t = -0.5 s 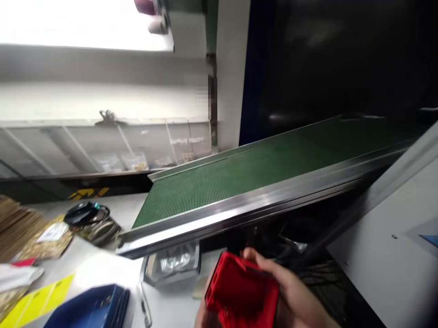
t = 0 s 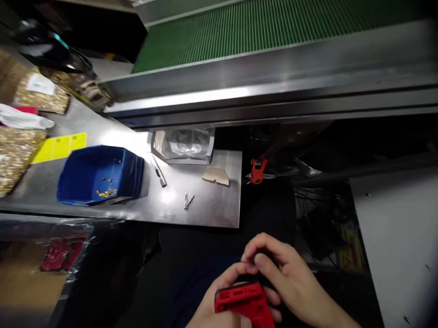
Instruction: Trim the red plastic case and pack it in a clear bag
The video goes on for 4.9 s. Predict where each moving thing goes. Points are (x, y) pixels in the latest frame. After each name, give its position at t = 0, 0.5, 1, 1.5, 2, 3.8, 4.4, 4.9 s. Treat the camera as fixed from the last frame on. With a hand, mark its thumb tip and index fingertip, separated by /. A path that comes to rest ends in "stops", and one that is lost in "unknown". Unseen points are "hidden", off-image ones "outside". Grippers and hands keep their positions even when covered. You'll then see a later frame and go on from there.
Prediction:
red plastic case with black trim: (244, 305) (254, 319) (258, 325) (256, 325) (254, 325) hidden (241, 296) (194, 240)
left hand: outside/(261, 272) (266, 322)/(265, 271) (269, 321)/(263, 268) (266, 322)/(259, 267) (261, 321)/(257, 267) unknown
right hand: (253, 251)/(247, 259) (248, 254)/(246, 276) (261, 257)/(256, 274) (265, 256)/(260, 276) (260, 260)/(252, 275) (328, 226)/(328, 233) (233, 266)/(220, 274) (208, 250)/(205, 228)

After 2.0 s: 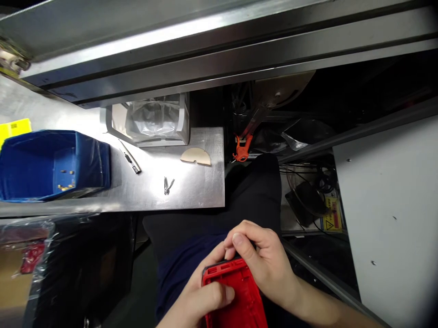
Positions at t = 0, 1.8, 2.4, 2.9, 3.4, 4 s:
red plastic case with black trim: (235, 294) hidden (205, 278) (163, 225) (209, 200) (222, 241)
right hand: (233, 235)/(227, 251) (307, 195)/(307, 202) (198, 247)/(189, 256) (168, 234)/(171, 211) (233, 189)/(222, 201) (229, 204)/(227, 219)

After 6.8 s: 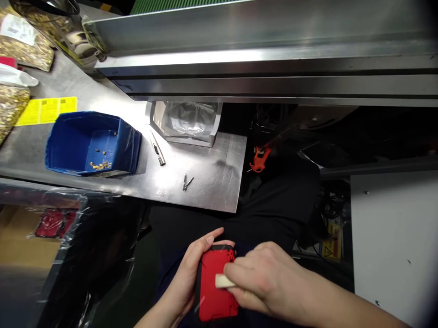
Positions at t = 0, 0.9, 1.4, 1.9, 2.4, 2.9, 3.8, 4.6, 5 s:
red plastic case with black trim: (216, 283) (216, 285) (217, 286) (215, 286) (212, 289) (205, 282) (177, 263) (152, 274) (195, 250)
beige half-round pad: (226, 282) (233, 281) (231, 278) (231, 270) (217, 278) (220, 177) stops
orange air blow gun: (259, 159) (259, 159) (259, 159) (259, 159) (259, 159) (262, 154) (242, 249) (230, 233) (229, 235)
left hand: (210, 236)/(220, 232) (210, 236)/(216, 230) (211, 237)/(216, 231) (210, 237)/(216, 230) (210, 236)/(217, 228) (182, 273)/(215, 253) (159, 241)/(179, 231) (143, 282)/(170, 225) (202, 265)/(185, 215)
right hand: (235, 296)/(246, 294) (239, 290)/(250, 294) (238, 288)/(246, 292) (240, 282)/(246, 283) (227, 284)/(236, 283) (252, 161)/(246, 155) (251, 246)/(248, 241) (233, 251)/(253, 239) (233, 245)/(250, 239)

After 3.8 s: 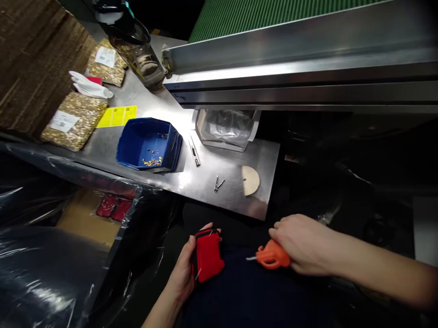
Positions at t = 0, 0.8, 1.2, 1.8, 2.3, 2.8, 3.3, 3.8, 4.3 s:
red plastic case with black trim: (208, 255) (192, 259) (226, 246) (212, 243) (209, 245) (232, 238) (252, 195) (251, 214) (248, 194)
orange air blow gun: (272, 255) (265, 236) (263, 238) (270, 235) (296, 202) (286, 168) (290, 163) stops
left hand: (195, 231)/(210, 226) (190, 264)/(206, 218) (234, 262)/(219, 211) (230, 264)/(217, 215) (201, 223)/(216, 214) (224, 216)/(238, 211) (250, 181)/(255, 176) (239, 197)/(236, 183) (240, 118)/(233, 119)
right hand: (286, 253)/(282, 248) (270, 254)/(291, 245) (268, 247)/(286, 245) (274, 251)/(296, 244) (300, 199)/(287, 188) (286, 165)/(282, 159) (289, 184)/(286, 183) (258, 205)/(251, 206) (266, 193)/(270, 201)

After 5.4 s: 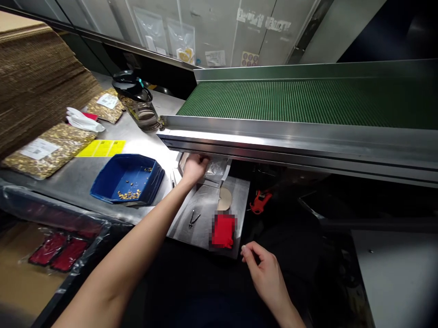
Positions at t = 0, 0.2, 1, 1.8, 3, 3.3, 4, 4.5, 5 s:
red plastic case with black trim: (223, 231) (223, 231) (223, 231) (223, 231) (247, 256) (248, 265) (249, 250) (229, 246) (224, 244)
clear plastic bag: hidden (211, 174) (235, 212) (206, 232) (242, 234) (248, 239) (248, 240) (230, 239) (226, 239)
left hand: (211, 159)/(210, 161) (215, 170)/(213, 172) (228, 224)/(227, 237) (193, 217)/(177, 230) (233, 225)/(224, 236) (239, 239)/(233, 250) (245, 262)/(250, 264) (224, 237)/(225, 242) (227, 225)/(231, 225)
right hand: (244, 248)/(242, 259) (246, 250)/(244, 262) (225, 245)/(233, 231) (228, 265)/(232, 256) (257, 281)/(253, 283) (252, 273)/(253, 281) (247, 259)/(249, 273) (248, 239)/(244, 240) (226, 229)/(228, 228)

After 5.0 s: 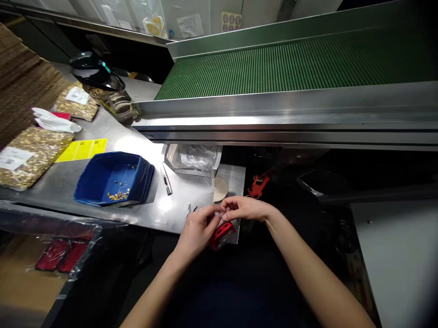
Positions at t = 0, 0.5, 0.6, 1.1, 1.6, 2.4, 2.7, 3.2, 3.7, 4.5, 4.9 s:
red plastic case with black trim: (221, 234) (220, 231) (222, 230) (226, 228) (225, 228) (228, 225) (227, 227) (220, 270) (227, 276) (221, 273) (224, 280)
clear plastic bag: (222, 230) (221, 231) (223, 230) (226, 228) (222, 227) (227, 229) (229, 227) (225, 260) (228, 268) (224, 268) (224, 275)
left hand: (221, 215)/(226, 214) (214, 216)/(213, 221) (216, 216)/(215, 222) (216, 216)/(215, 223) (204, 231)/(209, 223) (190, 231)/(183, 223) (226, 240)/(223, 218) (221, 241)/(226, 237) (234, 254)/(235, 254) (240, 245)/(234, 256) (232, 266)/(242, 254)
right hand: (221, 220)/(224, 218) (233, 214)/(230, 214) (240, 216)/(234, 213) (229, 227)/(231, 210) (223, 224)/(227, 214) (223, 224)/(229, 205) (231, 219)/(233, 206) (240, 251)/(236, 234) (231, 237)/(239, 243) (244, 258)/(251, 260) (236, 247)/(237, 246)

